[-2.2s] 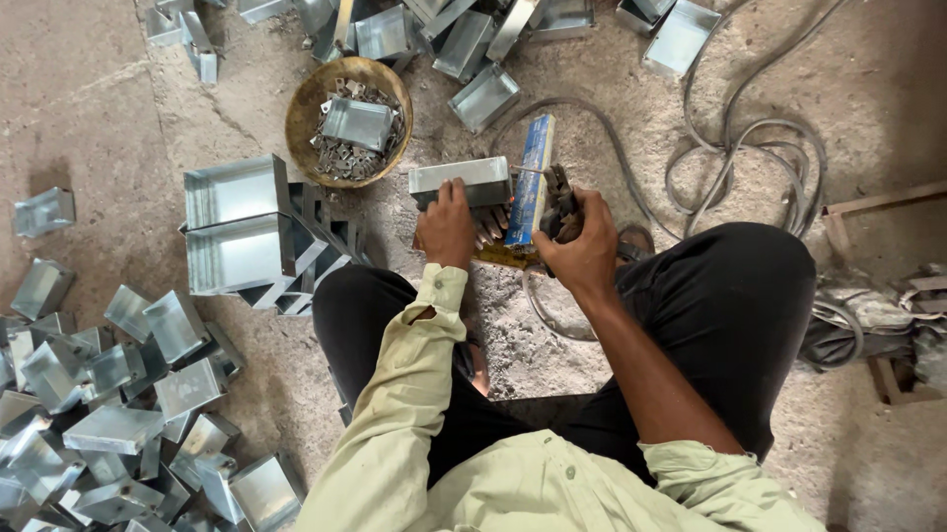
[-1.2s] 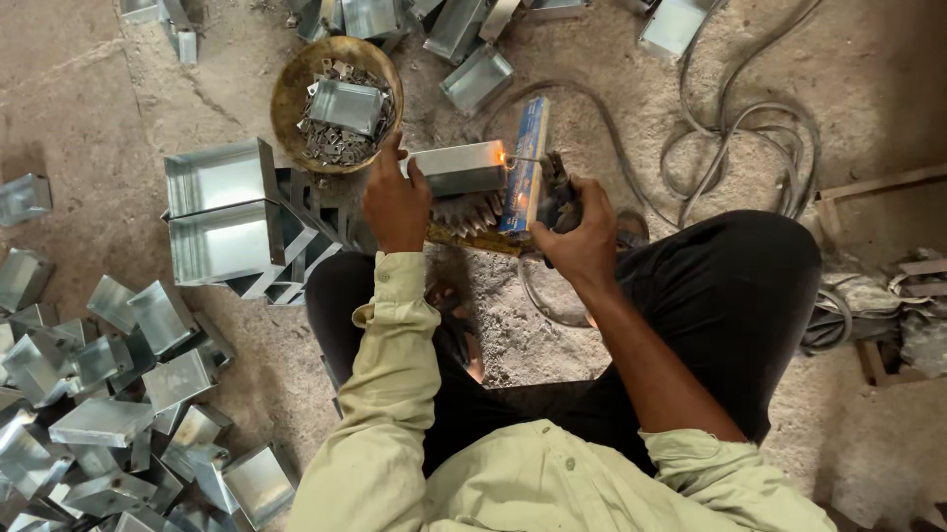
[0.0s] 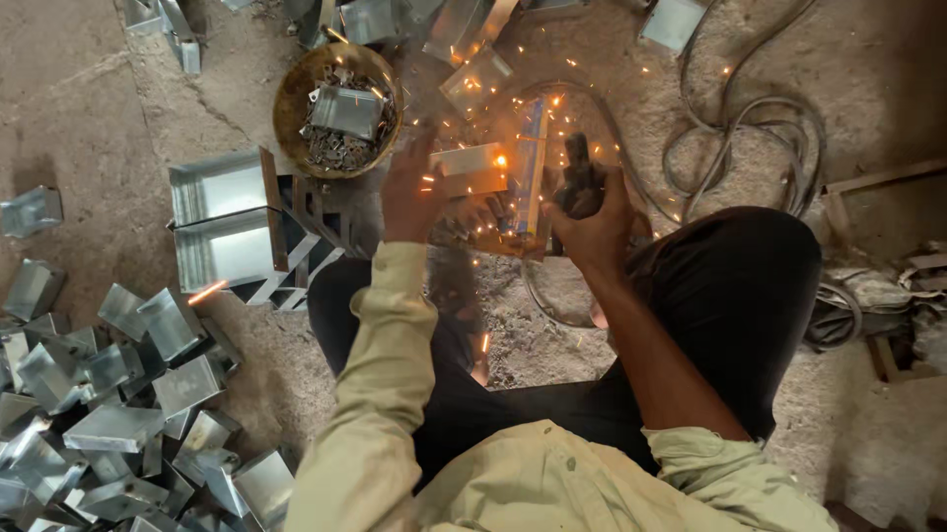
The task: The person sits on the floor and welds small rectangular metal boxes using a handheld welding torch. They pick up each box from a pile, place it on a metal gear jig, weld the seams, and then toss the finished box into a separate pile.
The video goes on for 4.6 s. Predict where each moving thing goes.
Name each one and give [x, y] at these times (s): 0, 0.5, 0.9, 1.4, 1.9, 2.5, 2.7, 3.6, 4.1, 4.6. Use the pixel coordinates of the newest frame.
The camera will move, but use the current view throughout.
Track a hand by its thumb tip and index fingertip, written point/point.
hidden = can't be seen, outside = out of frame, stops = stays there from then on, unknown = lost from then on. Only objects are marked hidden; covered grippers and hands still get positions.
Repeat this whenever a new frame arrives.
handheld welding torch (electrode holder): [579, 179] [572, 182] [572, 185] [557, 195] [552, 199] [553, 195] [554, 196] [574, 188] [584, 192] [576, 168]
small rectangular metal box: [462, 171] [428, 142] [431, 172] [456, 179] [463, 175] [463, 175] [463, 175] [466, 178] [399, 152] outside
left hand: [441, 168]/[430, 128] [440, 165]/[408, 134] [434, 183]/[431, 146] [449, 176]/[453, 156] [441, 170]/[453, 144] [418, 151]/[421, 127] [421, 146]/[421, 122] [466, 194]/[460, 146] [411, 178]/[394, 145] [182, 428]/[139, 443]
right hand: [546, 207]/[583, 180] [545, 207]/[582, 177] [543, 209]/[583, 177] [531, 221]/[568, 188] [529, 226]/[562, 188] [532, 218]/[560, 183] [532, 217]/[560, 182] [543, 213]/[586, 180] [548, 200]/[596, 170] [551, 196]/[586, 163]

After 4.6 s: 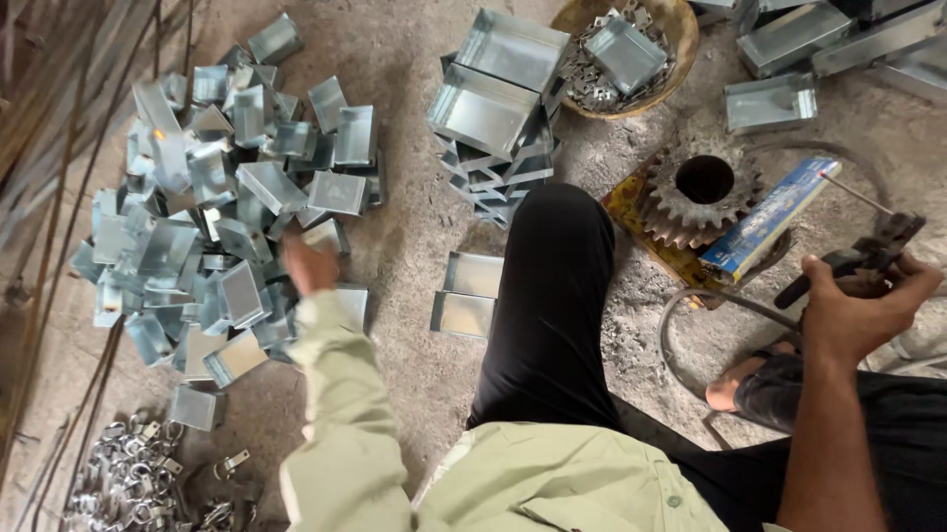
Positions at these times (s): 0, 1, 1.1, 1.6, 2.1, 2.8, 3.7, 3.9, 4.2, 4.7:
handheld welding torch (electrode holder): [869, 262] [818, 294] [817, 302] [854, 283] [835, 271] [820, 266] [823, 263] [834, 265] [850, 268] [835, 266]
small rectangular metal box: [463, 315] [447, 316] [431, 299] [645, 153] [707, 190] [726, 189] [726, 189] [726, 191] [725, 195] [717, 166]
left hand: [332, 243]/[299, 233] [417, 308]/[418, 306] [392, 289]/[382, 290] [660, 148]/[676, 135] [725, 183]/[737, 168] [709, 111]/[720, 88] [715, 105]/[728, 80] [715, 102]/[724, 75] [733, 190]/[732, 150] [702, 165]/[698, 159]
right hand: [812, 270]/[886, 264] [858, 274]/[821, 284] [858, 280]/[824, 289] [807, 280]/[863, 279] [778, 277]/[864, 266] [764, 277]/[855, 253] [765, 277]/[855, 254] [772, 276]/[861, 253] [784, 273]/[887, 262] [772, 276]/[872, 259]

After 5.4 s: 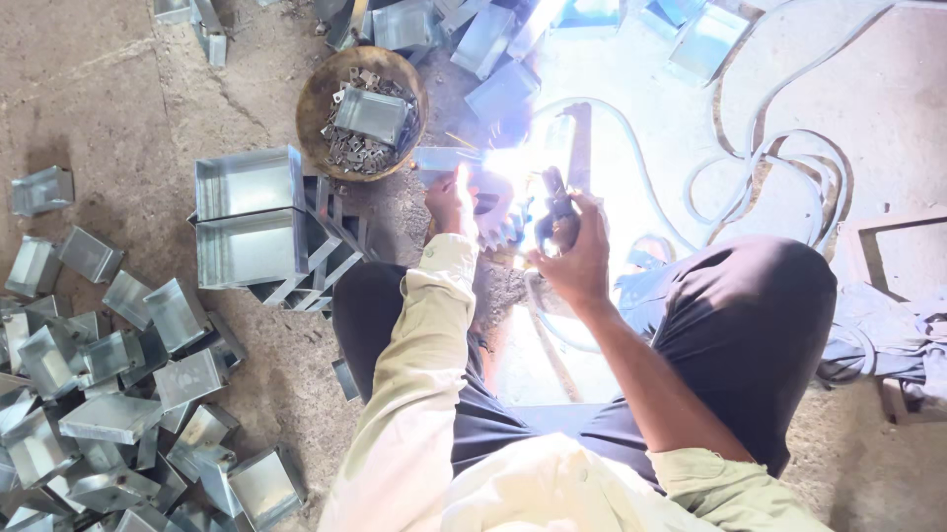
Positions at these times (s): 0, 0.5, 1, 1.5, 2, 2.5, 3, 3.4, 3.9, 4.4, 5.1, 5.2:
handheld welding torch (electrode holder): [558, 214] [558, 213] [574, 206] [575, 207] [564, 206] [562, 203] [563, 206] [564, 205] [569, 199] [560, 200] [551, 201] [552, 203]
small rectangular metal box: [460, 166] [463, 164] [469, 176] [475, 176] [483, 195] [483, 195] [483, 195] [483, 195] [485, 182] [459, 167] stops
left hand: [461, 168]/[461, 172] [467, 167]/[465, 169] [470, 170]/[468, 163] [478, 174]/[480, 167] [464, 162]/[457, 130] [422, 162]/[405, 136] [426, 161]/[409, 134] [426, 158]/[409, 133] [483, 200]/[469, 175] [456, 163]/[451, 162] [454, 166]/[469, 172] [455, 166]/[468, 170]
right hand: [531, 247]/[571, 194] [535, 241]/[571, 192] [540, 235]/[591, 187] [541, 234]/[592, 186] [534, 239]/[581, 186] [533, 237]/[579, 183] [535, 235]/[577, 186] [533, 235]/[575, 184] [536, 225]/[588, 177] [531, 231]/[578, 183] [528, 234]/[562, 183] [530, 233]/[562, 182]

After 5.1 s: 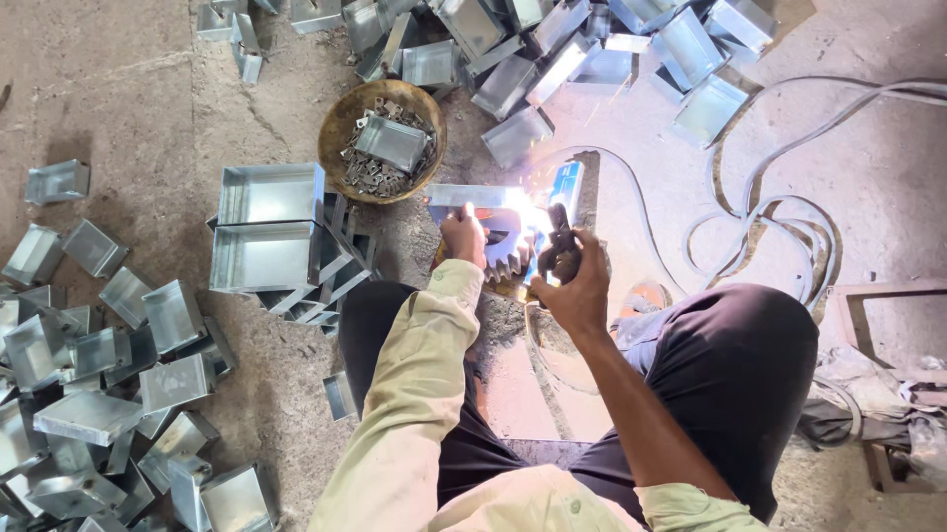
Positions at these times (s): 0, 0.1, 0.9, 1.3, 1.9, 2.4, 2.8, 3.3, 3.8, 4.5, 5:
handheld welding torch (electrode holder): [561, 248] [562, 250] [582, 245] [575, 244] [596, 231] [591, 239] [588, 249] [580, 250] [577, 246] [600, 265] [582, 253]
small rectangular metal box: [473, 204] [474, 206] [468, 206] [265, 225] [278, 526] hidden hidden hidden hidden hidden hidden
small rectangular metal box: [339, 395] [339, 395] [339, 395] [339, 395] [339, 395] [339, 395] [339, 395] [354, 427] [343, 411] [357, 231] [479, 222]
left hand: [467, 204]/[480, 211] [468, 205]/[479, 210] [467, 195]/[469, 196] [264, 234]/[265, 236] outside [311, 430]/[305, 421] [378, 431]/[375, 414] [405, 447]/[404, 440] [357, 421]/[352, 418] [384, 245]/[356, 209] [478, 227]/[487, 191]
right hand: [536, 277]/[572, 232] [537, 276]/[573, 232] [547, 266]/[595, 230] [544, 262]/[593, 227] [577, 253]/[609, 222] [568, 254]/[607, 223] [560, 264]/[605, 234] [553, 265]/[596, 232] [548, 264]/[591, 232] [583, 260]/[608, 244] [551, 270]/[596, 245]

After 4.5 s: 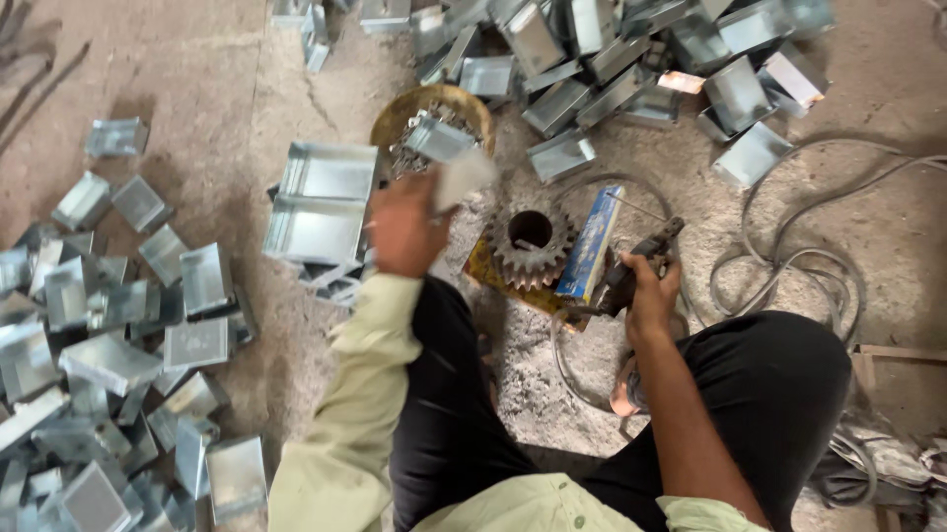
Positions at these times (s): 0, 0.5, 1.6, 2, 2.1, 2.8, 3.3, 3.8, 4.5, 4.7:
handheld welding torch (electrode holder): [642, 263] [627, 249] [607, 246] [606, 247] [607, 256] [606, 249] [622, 247] [626, 248] [618, 249] [616, 252]
small rectangular metal box: [448, 185] [532, 210] [548, 212] [548, 212] [548, 212] [548, 212] [548, 212] [549, 205] [526, 205] [526, 206]
left hand: [452, 212]/[435, 174] [524, 219]/[537, 187] [506, 160]/[498, 131] [502, 161]/[496, 132] [501, 160]/[495, 131] [501, 157]/[492, 130] [500, 158]/[487, 133] [537, 222]/[525, 198] [515, 211]/[512, 210] [514, 211]/[512, 211]
right hand: [628, 255]/[651, 245] [597, 260]/[640, 244] [579, 267]/[625, 232] [578, 269]/[617, 236] [579, 269]/[619, 234] [580, 271]/[616, 238] [591, 263]/[636, 234] [594, 265]/[639, 237] [588, 268]/[632, 240] [588, 270]/[631, 240]

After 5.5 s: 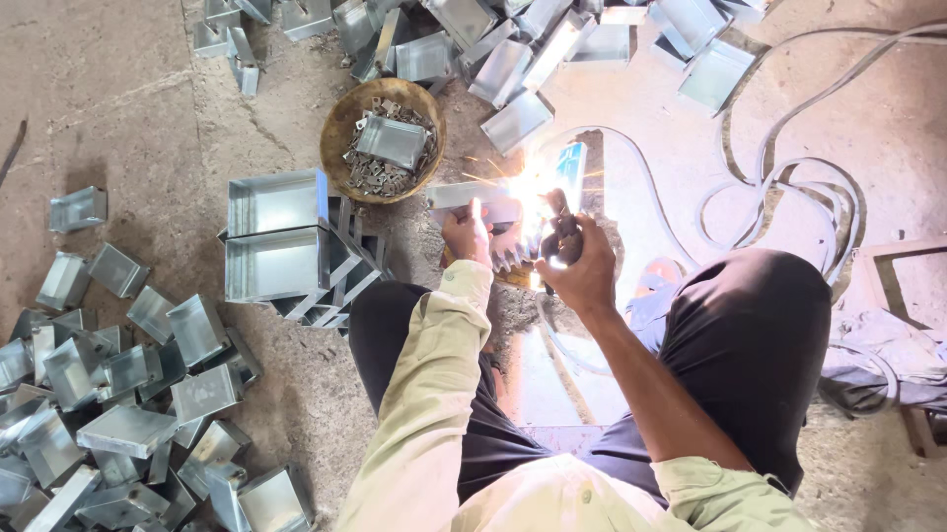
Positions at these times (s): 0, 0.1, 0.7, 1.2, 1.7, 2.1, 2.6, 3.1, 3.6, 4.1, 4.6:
small rectangular metal box: [473, 201] [474, 201] [477, 203] [479, 197] [477, 202] [464, 206] [488, 204] [497, 216] stops
left hand: [475, 200]/[475, 207] [474, 201]/[475, 208] [475, 203]/[474, 212] [477, 200]/[475, 209] [474, 202]/[477, 204] [488, 230]/[486, 223] [480, 214]/[484, 198] [491, 202]/[494, 180] [439, 188]/[438, 171] stops
right hand: [540, 259]/[566, 220] [542, 258]/[570, 219] [545, 257]/[575, 217] [547, 257]/[568, 218] [549, 253]/[583, 212] [547, 254]/[584, 213] [548, 254]/[585, 212] [546, 253]/[592, 212] [547, 253]/[589, 211] [543, 252]/[581, 209] [548, 248]/[582, 207]

